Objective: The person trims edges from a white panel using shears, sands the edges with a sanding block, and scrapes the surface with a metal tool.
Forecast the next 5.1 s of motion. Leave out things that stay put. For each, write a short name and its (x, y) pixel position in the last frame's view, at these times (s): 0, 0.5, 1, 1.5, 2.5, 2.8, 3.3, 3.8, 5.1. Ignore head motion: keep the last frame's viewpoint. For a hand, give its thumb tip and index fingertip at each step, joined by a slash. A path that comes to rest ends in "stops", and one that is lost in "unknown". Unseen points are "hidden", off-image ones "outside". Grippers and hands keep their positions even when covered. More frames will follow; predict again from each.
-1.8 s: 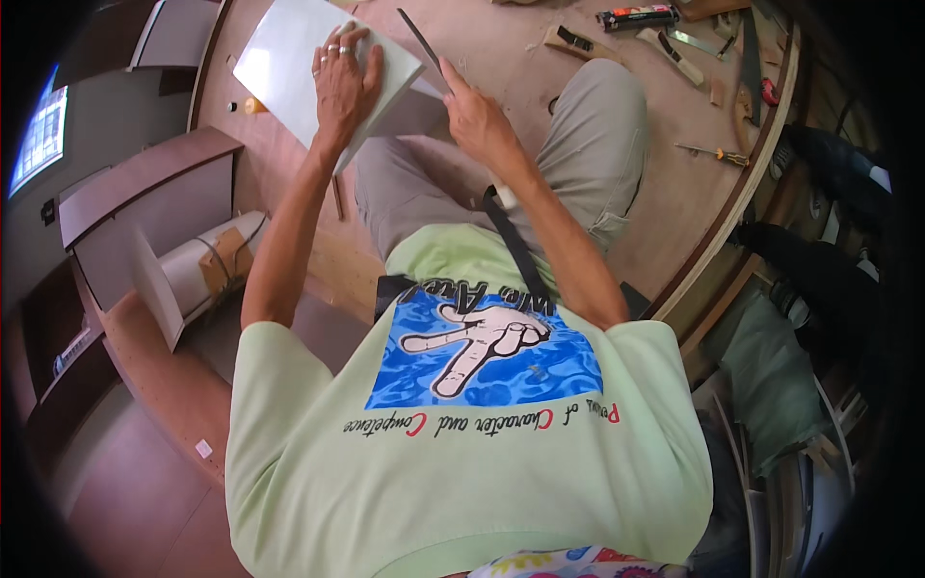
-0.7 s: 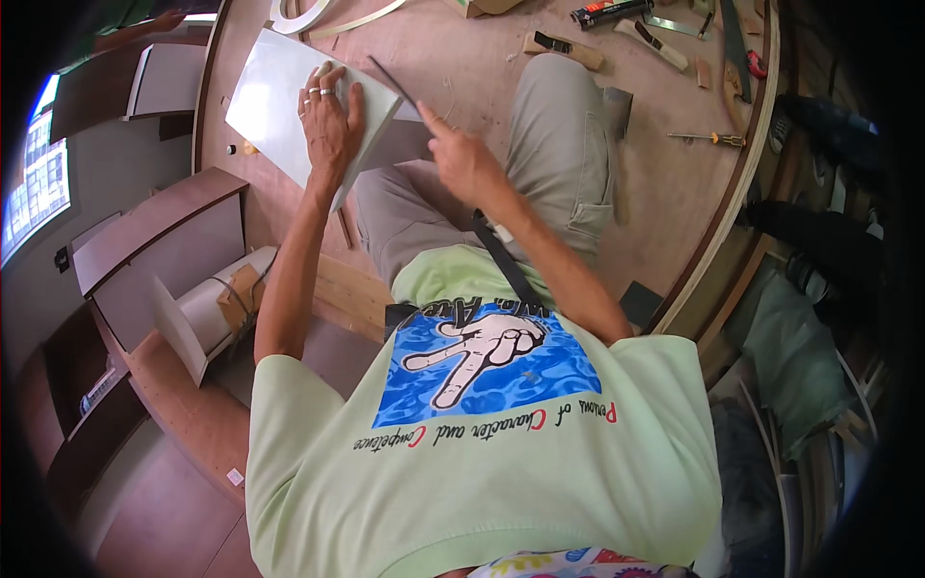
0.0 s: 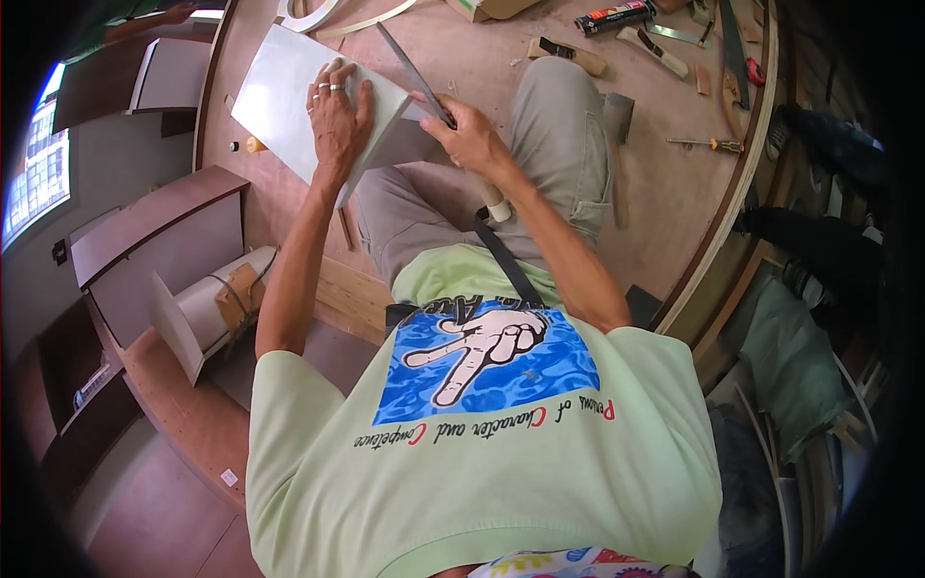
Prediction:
long metal file with pale handle: (442, 116) (442, 126) (445, 102) (442, 95) (452, 128) (440, 136) (438, 107) (439, 95) (454, 95)
right hand: (428, 121)/(423, 102) (435, 124)/(429, 88) (426, 101)/(423, 80) (418, 93)/(423, 94) (442, 123)/(442, 85) (431, 130)/(429, 96) (417, 107)/(414, 86) (417, 93)/(419, 93) (428, 90)/(432, 86)

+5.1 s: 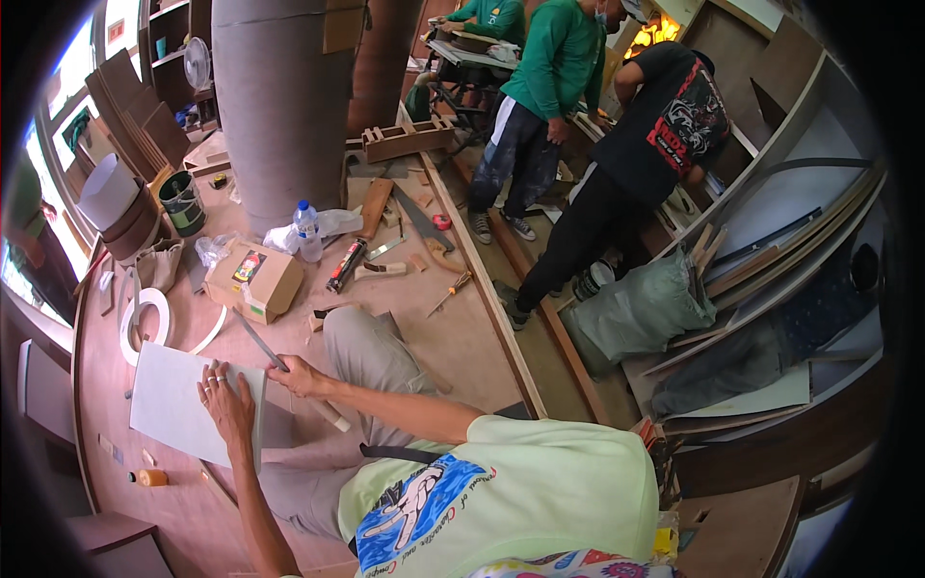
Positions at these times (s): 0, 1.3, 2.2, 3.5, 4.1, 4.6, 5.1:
long metal file with pale handle: (288, 371) (290, 372) (290, 372) (283, 359) (295, 390) (304, 378) (301, 381)
left hand: (237, 377)/(224, 364) (213, 367)/(206, 359) (222, 365)/(213, 356) (223, 368)/(212, 360) (222, 372)/(213, 364) (266, 379)/(262, 372) (265, 377)/(261, 371)
right hand: (270, 374)/(271, 373) (287, 377)/(281, 358) (278, 375)/(268, 364) (273, 367)/(269, 371) (285, 383)/(276, 379) (294, 367)/(288, 370) (288, 370)/(282, 367)

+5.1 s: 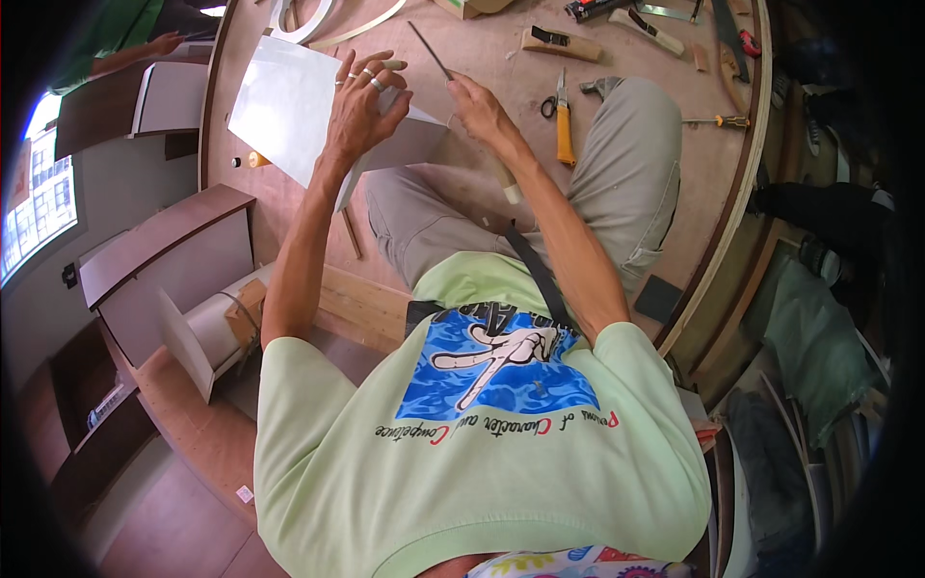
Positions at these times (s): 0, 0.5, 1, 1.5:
long metal file with pale handle: (465, 104) (443, 133) (438, 123) (442, 133)
left hand: (405, 92)/(402, 84) (331, 67)/(320, 61) stops
right hand: (451, 87)/(449, 79) (428, 125)/(420, 95) (423, 108)/(412, 80) (426, 121)/(417, 93)

